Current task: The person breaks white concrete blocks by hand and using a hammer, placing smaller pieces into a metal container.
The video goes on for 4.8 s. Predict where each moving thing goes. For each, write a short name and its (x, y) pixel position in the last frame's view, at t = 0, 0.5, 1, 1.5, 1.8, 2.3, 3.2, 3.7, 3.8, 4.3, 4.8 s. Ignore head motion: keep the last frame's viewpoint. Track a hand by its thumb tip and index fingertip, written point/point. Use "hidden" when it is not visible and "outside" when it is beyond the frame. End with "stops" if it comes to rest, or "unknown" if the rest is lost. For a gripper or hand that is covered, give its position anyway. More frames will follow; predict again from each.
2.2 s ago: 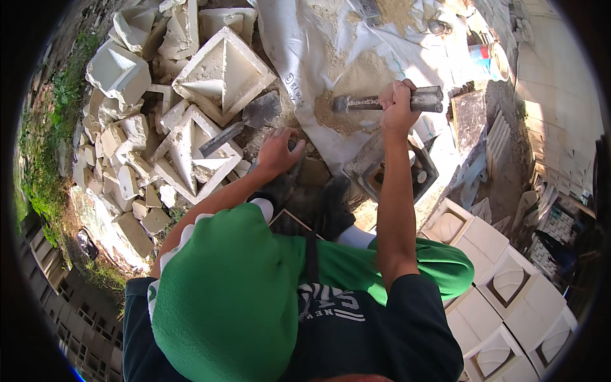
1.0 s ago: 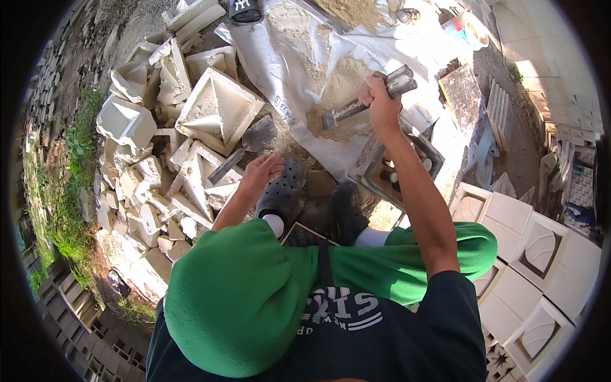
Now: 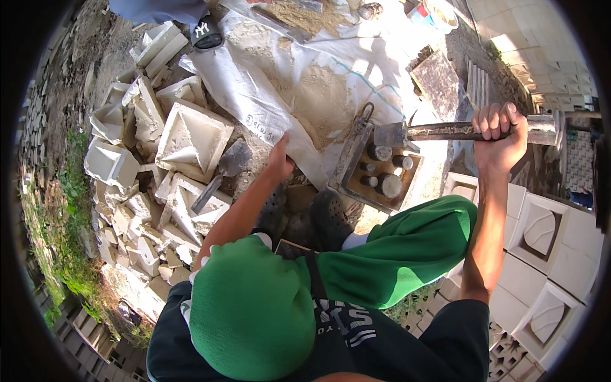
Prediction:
metal hammer with long handle: (460, 132) (465, 132) (463, 130) (476, 135) (473, 131) (477, 129) (487, 138) (482, 129) (479, 130) (480, 128) (477, 125)
white woven sack sheet: (298, 98) (300, 98) (299, 98) (315, 92) stops
left hand: (285, 134)/(294, 132) (281, 134)/(294, 129) (256, 118)/(265, 112) (253, 104)/(251, 89) (286, 84)/(275, 74) (311, 113)/(312, 103) (319, 118)/(322, 107) (334, 107)/(302, 111) (337, 99)/(305, 104) (328, 95)/(295, 85) (334, 97)/(308, 82)
right hand: (512, 107)/(508, 131) (508, 106)/(504, 128) (504, 101)/(502, 128) (519, 109)/(513, 135) (524, 108)/(516, 137) (534, 113)/(525, 136) (537, 117)/(527, 141) (534, 107)/(526, 133) stops

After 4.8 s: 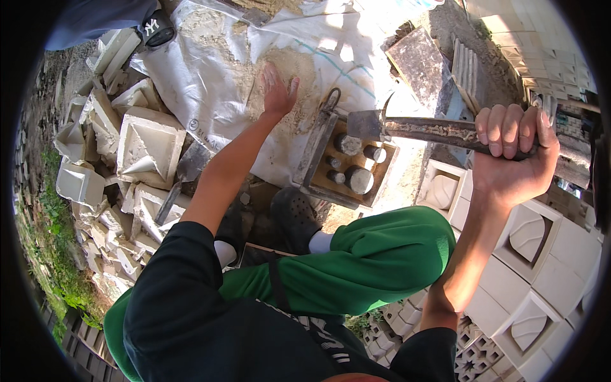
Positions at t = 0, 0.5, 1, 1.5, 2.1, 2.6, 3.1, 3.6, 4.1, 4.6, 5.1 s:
metal hammer with long handle: (463, 134) (466, 135) (469, 137) (467, 142) (465, 143) (471, 140) (462, 140) (473, 142) (469, 141) stops
left hand: (297, 82)/(268, 68) (284, 127)/(300, 120) (275, 117)/(292, 102) (276, 117)/(284, 95) (289, 107)/(256, 104) (292, 113)/(264, 102) (294, 95)/(301, 77) (284, 70)/(293, 65) (308, 77)/(304, 59) (283, 66)/(296, 60) (304, 86)/(302, 69)
right hand: (544, 120)/(529, 149) (543, 119)/(527, 149) (546, 121)/(530, 151) (544, 119)/(528, 153) (544, 116)/(528, 154) (544, 112)/(527, 149) (538, 112)/(524, 152) (543, 118)/(526, 152) (543, 119)/(524, 158) (542, 114)/(525, 153) (535, 106)/(522, 147)

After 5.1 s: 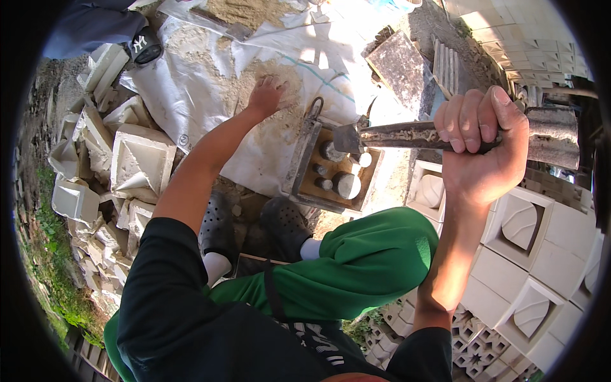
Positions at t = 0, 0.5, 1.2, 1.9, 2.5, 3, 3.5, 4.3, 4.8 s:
metal hammer with long handle: (437, 135) (437, 136) (433, 137) (429, 138) (434, 137) (435, 138) (441, 148) hidden hidden
left hand: (289, 98)/(285, 82) (267, 89)/(280, 84) (286, 137)/(293, 130) (272, 123)/(277, 119) (267, 76)/(265, 79) (258, 118)/(257, 114) (273, 127)/(276, 122) (260, 124)/(255, 121) (241, 104)/(244, 99)

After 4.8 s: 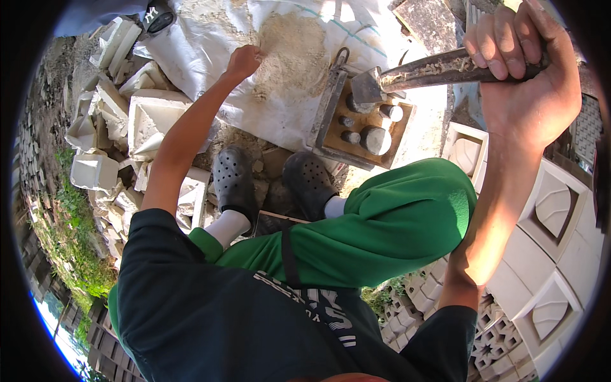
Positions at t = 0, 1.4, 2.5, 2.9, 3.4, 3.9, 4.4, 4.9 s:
metal hammer with long handle: hidden (254, 79) (238, 79) (240, 81) (249, 78) (259, 80) (263, 77) (264, 91)
left hand: (259, 59)/(263, 54) (164, 153)/(167, 144) (230, 124)/(225, 125) (233, 123)/(227, 125) (233, 119)/(226, 122) (234, 120)/(228, 123) stops

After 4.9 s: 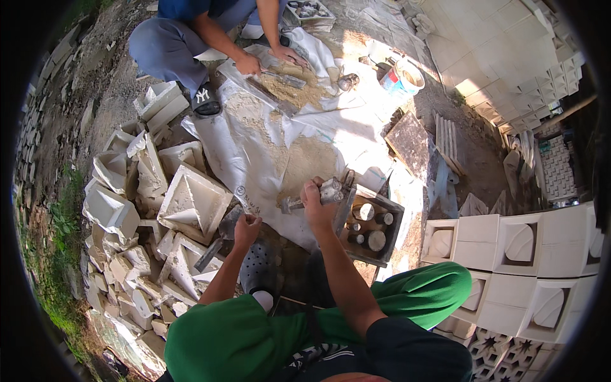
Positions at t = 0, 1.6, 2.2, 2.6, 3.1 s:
right hand: (307, 181)/(310, 192) (326, 176)/(334, 184) (320, 176)/(326, 179) (313, 172)/(320, 180) (300, 177)/(306, 186)

